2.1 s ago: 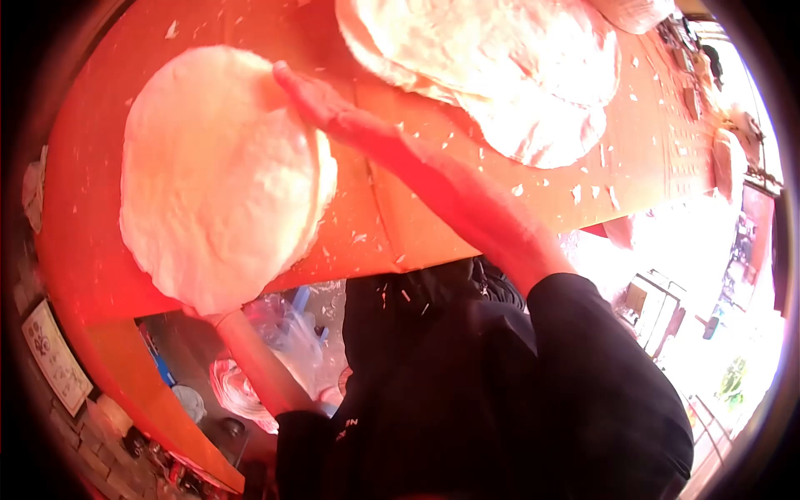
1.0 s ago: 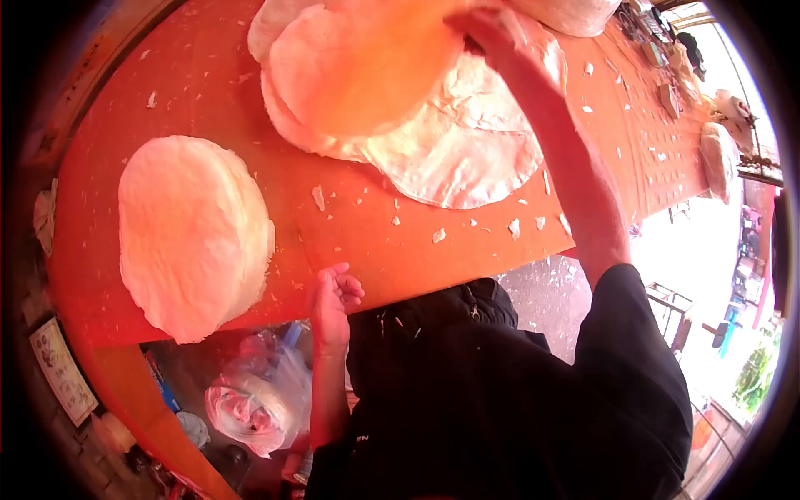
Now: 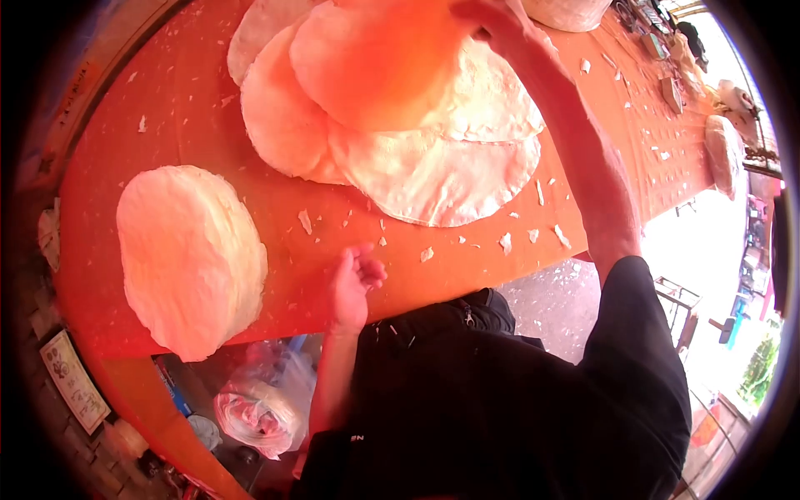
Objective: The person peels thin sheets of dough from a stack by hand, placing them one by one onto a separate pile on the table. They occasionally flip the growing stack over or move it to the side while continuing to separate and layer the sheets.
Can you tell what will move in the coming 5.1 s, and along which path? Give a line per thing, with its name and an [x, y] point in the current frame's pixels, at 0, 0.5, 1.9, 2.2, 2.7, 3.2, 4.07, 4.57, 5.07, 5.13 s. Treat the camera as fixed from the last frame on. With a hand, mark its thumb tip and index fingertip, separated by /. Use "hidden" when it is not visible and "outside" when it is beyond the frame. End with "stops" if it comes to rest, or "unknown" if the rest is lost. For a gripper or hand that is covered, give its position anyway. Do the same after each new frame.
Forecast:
bunch of thin dough sheets: [381, 60] [421, 152] [506, 120] [491, 112] [433, 174] [417, 149] [414, 159] [548, 137] [619, 106] [623, 117]
left hand: [343, 250]/[370, 247] [334, 200]/[368, 170] [383, 220]/[391, 208] [367, 221]/[387, 203] [379, 220]/[393, 203] [366, 232]/[397, 215] [391, 217]/[398, 201] [375, 228]/[380, 215] [365, 233]/[369, 217] [364, 233]/[369, 216]
right hand: [465, 6]/[465, 11] [533, 117]/[540, 101] [565, 81]/[560, 75] [502, 178]/[496, 171] [433, 259]/[433, 225] [456, 215]/[441, 205] [437, 219]/[428, 203] [639, 15]/[659, 34] [670, 12]/[683, 19] [629, 47]/[652, 49]

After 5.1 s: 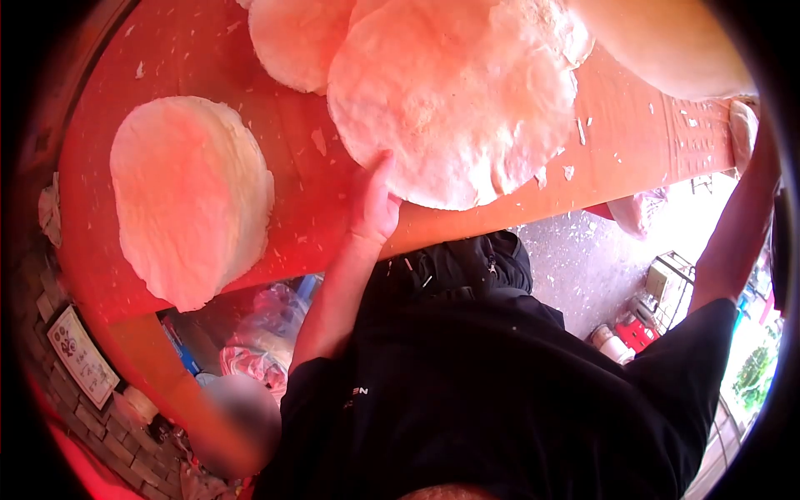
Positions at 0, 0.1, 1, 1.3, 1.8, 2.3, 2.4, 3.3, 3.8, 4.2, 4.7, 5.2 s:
bunch of thin dough sheets: [669, 44] [680, 46] [435, 99] [535, 24] [538, 3] outside outside [464, 65] [454, 68] [462, 39] outside [460, 57]
thin round dough sheet: hidden hidden hidden [467, 90] [461, 72] [456, 63] [431, 77] [357, 142] stops
left hand: [389, 151]/[392, 137] [388, 150]/[393, 135] [387, 152]/[392, 138] [395, 109]/[409, 106] [404, 105]/[402, 108] [427, 92]/[421, 74] [391, 120]/[384, 98] [403, 133]/[402, 128] [408, 118]/[416, 109] [423, 109]/[425, 96] [419, 116]/[414, 104] [407, 123]/[409, 131]

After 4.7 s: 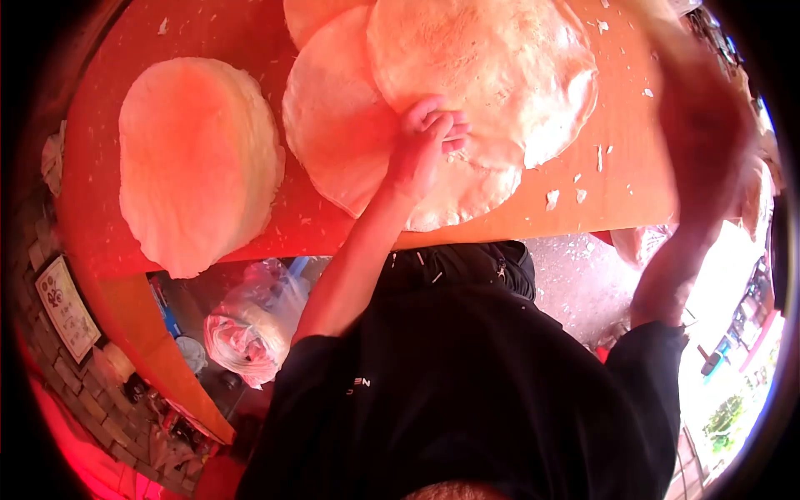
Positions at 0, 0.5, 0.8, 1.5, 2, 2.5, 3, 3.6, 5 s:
bunch of thin dough sheets: [656, 19] [503, 64] [494, 75] [513, 91] [502, 92] [421, 88] [407, 120] [396, 134] [338, 83]
left hand: [447, 117]/[442, 103] [433, 122]/[434, 130] [430, 118]/[436, 122] [444, 147]/[463, 138] [419, 144]/[448, 129] [320, 194]/[315, 183] [319, 205]/[334, 187] [259, 206]/[305, 157] [173, 195]/[172, 181]
right hand: [648, 43]/[647, 33] [494, 131]/[491, 124] [465, 144]/[467, 121] [485, 152]/[489, 122] [472, 173]/[461, 130] [452, 179]/[433, 171] [406, 216]/[397, 203] [394, 237]/[386, 227] unknown

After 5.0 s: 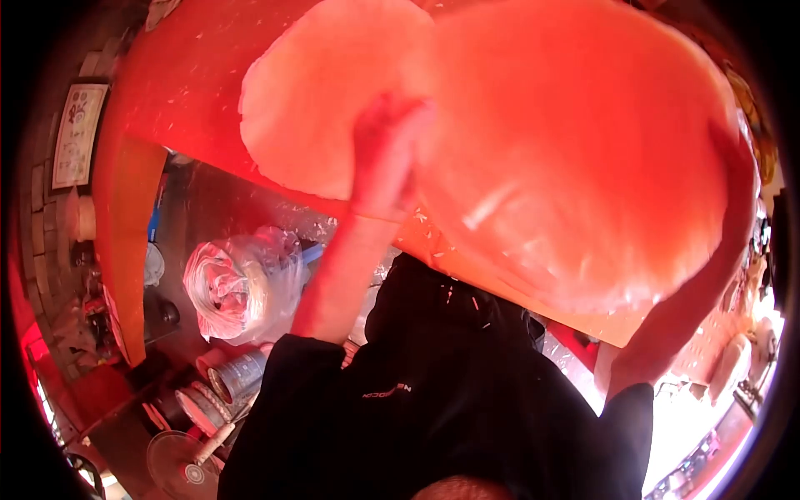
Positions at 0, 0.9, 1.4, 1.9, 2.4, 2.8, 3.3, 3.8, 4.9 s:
bunch of thin dough sheets: [575, 150] [341, 112] [337, 100] hidden hidden hidden hidden hidden hidden
bunch of thin dough sheets: hidden [558, 105] [574, 121] [586, 119] [623, 114] [603, 160] [597, 162] [595, 169] [590, 163]
left hand: [421, 106]/[419, 96] [234, 144]/[255, 124] [273, 202]/[287, 193] [464, 182]/[481, 192] [526, 162]/[546, 173] [536, 152]/[551, 152] [548, 183]/[552, 165] [546, 202]/[543, 185] [541, 191]/[541, 185]
right hand: [712, 132]/[707, 109] [453, 51]/[434, 45] [547, 165]/[568, 139] [578, 178]/[577, 154] [636, 181]/[634, 177] [567, 227]/[583, 202] [570, 207]/[579, 186] [639, 195]/[634, 195] [594, 208]/[592, 209]

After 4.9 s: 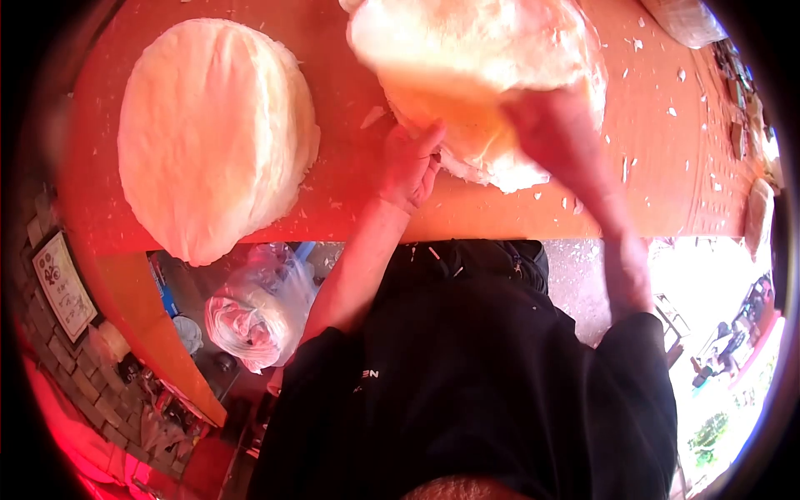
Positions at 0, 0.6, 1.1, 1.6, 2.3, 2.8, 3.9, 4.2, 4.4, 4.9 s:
bunch of thin dough sheets: [478, 56] [502, 69] [499, 71] [531, 58] [499, 78] hidden outside outside outside [484, 38]
left hand: [437, 118]/[436, 111] [440, 118]/[439, 104] [445, 121]/[440, 105] [413, 115]/[424, 111] [409, 123]/[432, 109] [393, 52]/[404, 58] [425, 52]/[428, 55] [417, 50]/[432, 52] [418, 39]/[435, 37] [338, 61]/[361, 45]
right hand: [514, 109]/[515, 109] [515, 125]/[512, 118] [506, 125]/[508, 122] [530, 130]/[523, 122] [491, 187]/[501, 131] [668, 17]/[681, 17] [474, 41]/[470, 35] [441, 61]/[444, 42] [464, 55]/[469, 33] outside

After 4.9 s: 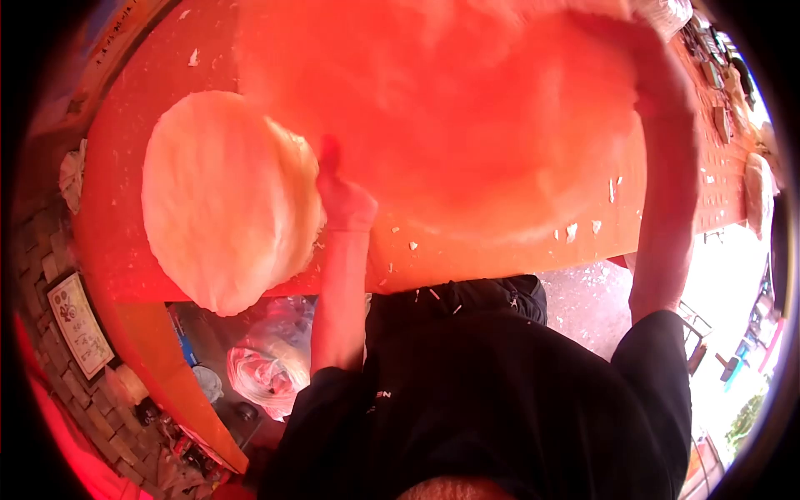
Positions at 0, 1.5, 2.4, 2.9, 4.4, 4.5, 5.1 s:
tall stack of dough sheets: [229, 203] [229, 203] [229, 203] [250, 235] [223, 203] [240, 190] [241, 187]
bunch of thin dough sheets: [450, 106] [193, 228] [230, 229] hidden hidden hidden hidden
left hand: [337, 135]/[355, 117] [142, 310]/[140, 290] [188, 286]/[190, 274] [195, 281]/[193, 273] [156, 230]/[168, 205] [163, 226]/[175, 203] [166, 225]/[177, 204]
right hand: [588, 2]/outside [215, 39]/[212, 38] [262, 111]/[261, 122] [240, 222]/[224, 200] [260, 166]/[281, 152] [320, 140]/[328, 135] [327, 154]/[315, 142]

